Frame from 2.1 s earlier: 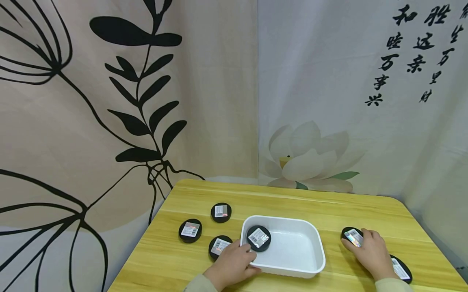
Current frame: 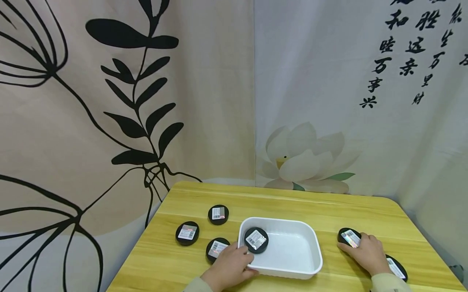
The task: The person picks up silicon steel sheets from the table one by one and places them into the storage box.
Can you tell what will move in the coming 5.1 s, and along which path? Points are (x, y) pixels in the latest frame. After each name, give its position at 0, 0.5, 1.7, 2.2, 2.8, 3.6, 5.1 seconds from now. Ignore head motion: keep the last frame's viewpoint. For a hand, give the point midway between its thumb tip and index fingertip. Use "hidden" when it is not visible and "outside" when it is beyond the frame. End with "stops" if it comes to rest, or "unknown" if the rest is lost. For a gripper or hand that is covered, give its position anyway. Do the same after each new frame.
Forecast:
black round disc with label: (350, 238) (351, 239) (349, 237) (347, 234) (347, 234) (347, 233) (333, 230)
right hand: (346, 240) (347, 239) (344, 235) (343, 233) (343, 232) (342, 232) (328, 229)

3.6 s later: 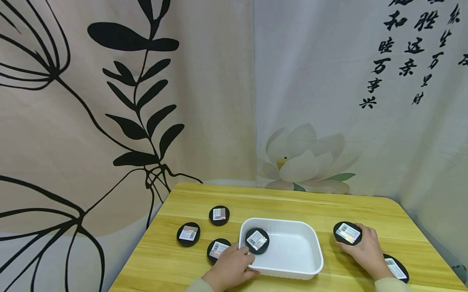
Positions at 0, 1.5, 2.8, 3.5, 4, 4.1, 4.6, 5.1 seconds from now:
black round disc with label: (347, 234) (334, 230) (318, 225) (310, 225) (307, 226) (306, 226) (303, 225) (300, 223)
right hand: (343, 233) (328, 229) (311, 224) (302, 225) (300, 225) (299, 225) (296, 225) (293, 223)

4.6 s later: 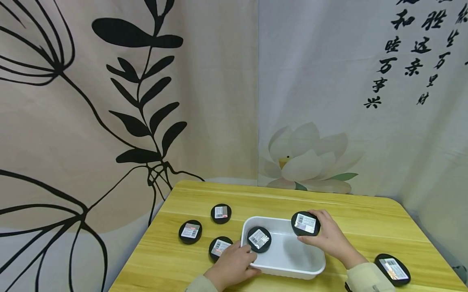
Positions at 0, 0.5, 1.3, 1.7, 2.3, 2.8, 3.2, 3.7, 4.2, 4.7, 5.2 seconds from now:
black round disc with label: (306, 225) (303, 222) (297, 221) (294, 217) (288, 217) (284, 217) (281, 219) (277, 220) (274, 221) (269, 223) (265, 225)
right hand: (298, 224) (296, 222) (289, 220) (286, 217) (280, 217) (277, 217) (275, 218) (271, 220) (267, 221) (263, 223) (259, 225)

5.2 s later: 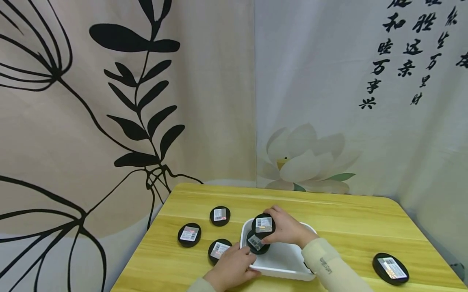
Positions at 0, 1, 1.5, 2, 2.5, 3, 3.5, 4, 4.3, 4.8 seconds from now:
black round disc with label: (264, 226) (261, 233) (260, 234) stops
right hand: (258, 226) (254, 234) (253, 234) (253, 235) (253, 236) (254, 237) (254, 239) (254, 240) (254, 241) (253, 232)

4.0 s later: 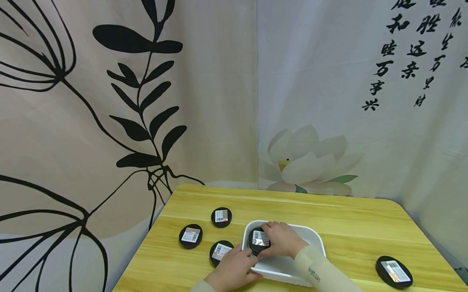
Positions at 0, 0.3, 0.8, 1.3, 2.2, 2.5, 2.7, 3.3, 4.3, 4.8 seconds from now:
right hand: (255, 242) (256, 243) (255, 233) (260, 228) (274, 226) (279, 229) (283, 230) (290, 234) (300, 240) (304, 240)

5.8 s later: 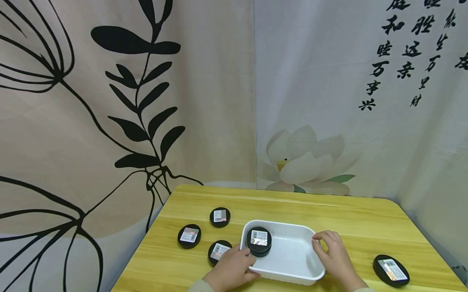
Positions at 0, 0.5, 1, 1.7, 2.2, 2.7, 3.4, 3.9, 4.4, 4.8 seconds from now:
right hand: (308, 239) (312, 241) (314, 243) (324, 245) (327, 247) (334, 249) (341, 250) (348, 252) (354, 253) (360, 254)

